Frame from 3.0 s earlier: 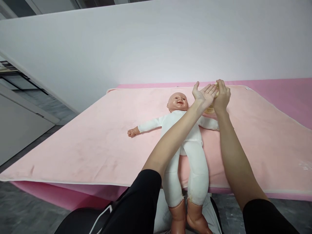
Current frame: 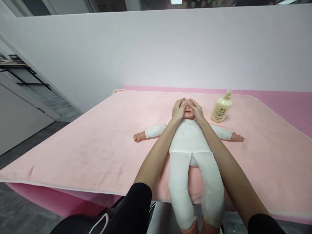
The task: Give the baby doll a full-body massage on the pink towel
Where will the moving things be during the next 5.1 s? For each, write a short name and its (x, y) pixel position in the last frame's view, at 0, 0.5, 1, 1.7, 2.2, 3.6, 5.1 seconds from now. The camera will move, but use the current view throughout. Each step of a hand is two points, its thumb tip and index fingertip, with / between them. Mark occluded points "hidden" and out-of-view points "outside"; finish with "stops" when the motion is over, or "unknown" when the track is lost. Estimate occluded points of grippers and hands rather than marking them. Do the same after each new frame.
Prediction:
left hand: (186, 104)/(186, 98) (182, 104)/(186, 99) (186, 104)/(186, 99) (179, 103)/(184, 99) (182, 104)/(185, 99) (187, 118)/(186, 101) (187, 117)/(184, 101)
right hand: (189, 103)/(188, 99) (191, 102)/(189, 99) (189, 104)/(190, 99) (192, 103)/(190, 99) (190, 103)/(190, 100) (189, 118)/(190, 100) (189, 114)/(188, 101)

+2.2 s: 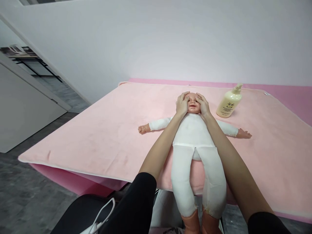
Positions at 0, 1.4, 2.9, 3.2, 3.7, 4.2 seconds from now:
left hand: (187, 97)/(190, 92) (191, 112)/(191, 94) (192, 110)/(189, 94) (195, 110)/(189, 93) (191, 108)/(189, 93) (195, 110)/(190, 95)
right hand: (195, 97)/(195, 93) (193, 112)/(195, 93) (194, 108)/(193, 94) (192, 109)/(193, 94) (194, 110)/(197, 92) (196, 110)/(196, 94)

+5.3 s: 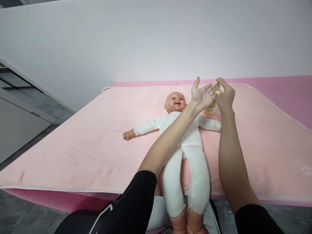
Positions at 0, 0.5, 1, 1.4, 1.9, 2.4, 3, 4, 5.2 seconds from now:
left hand: (218, 81)/(214, 82) (200, 80)/(212, 83) (205, 80)/(216, 81) (196, 133)/(198, 133) (192, 134)/(186, 120) (179, 128)/(178, 118) (165, 127)/(173, 123) (181, 129)/(178, 117) (170, 125)/(172, 116)

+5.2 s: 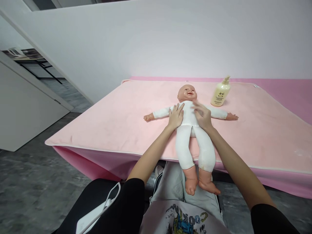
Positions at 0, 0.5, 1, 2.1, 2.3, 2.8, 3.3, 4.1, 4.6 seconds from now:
left hand: (182, 111)/(184, 104) (188, 113)/(192, 107) (194, 116)/(194, 108) (167, 109)/(157, 104) (165, 109)/(155, 105) (156, 109)/(153, 111) (149, 109)/(148, 110) (152, 107)/(149, 104) (173, 107)/(159, 99)
right hand: (195, 112)/(192, 104) (187, 113)/(187, 105) (201, 112)/(195, 107) (210, 110)/(216, 111) (214, 109)/(218, 109) (222, 108)/(228, 106) (235, 110)/(235, 113) (229, 105)/(231, 104) (209, 108)/(226, 101)

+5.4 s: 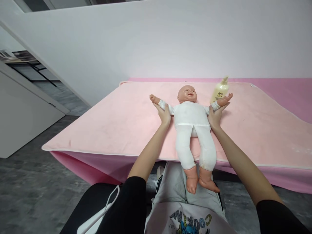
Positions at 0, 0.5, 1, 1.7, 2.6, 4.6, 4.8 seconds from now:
left hand: (166, 104)/(151, 100) (177, 111)/(182, 101) (173, 106)/(164, 96) (176, 110)/(182, 102) (169, 106)/(162, 96) (170, 108)/(169, 97) (173, 112)/(181, 103)
right hand: (211, 107)/(229, 101) (204, 110)/(200, 100) (209, 108)/(222, 98) (206, 110)/(199, 102) (216, 107)/(223, 97) (213, 109)/(215, 97) (207, 112)/(201, 105)

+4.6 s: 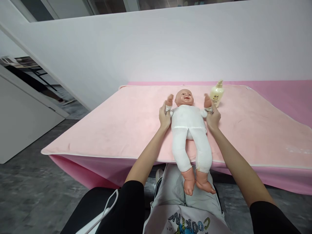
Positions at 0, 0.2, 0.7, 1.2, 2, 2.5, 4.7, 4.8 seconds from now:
left hand: (168, 111)/(167, 101) (171, 115)/(178, 106) (161, 108)/(156, 104) (173, 112)/(171, 101) unknown
right hand: (209, 111)/(211, 100) (204, 114)/(198, 107) (213, 110)/(223, 104) (205, 113)/(205, 100) (211, 110)/(220, 103) (207, 113)/(208, 102) (206, 110)/(212, 102) (203, 110)/(206, 102)

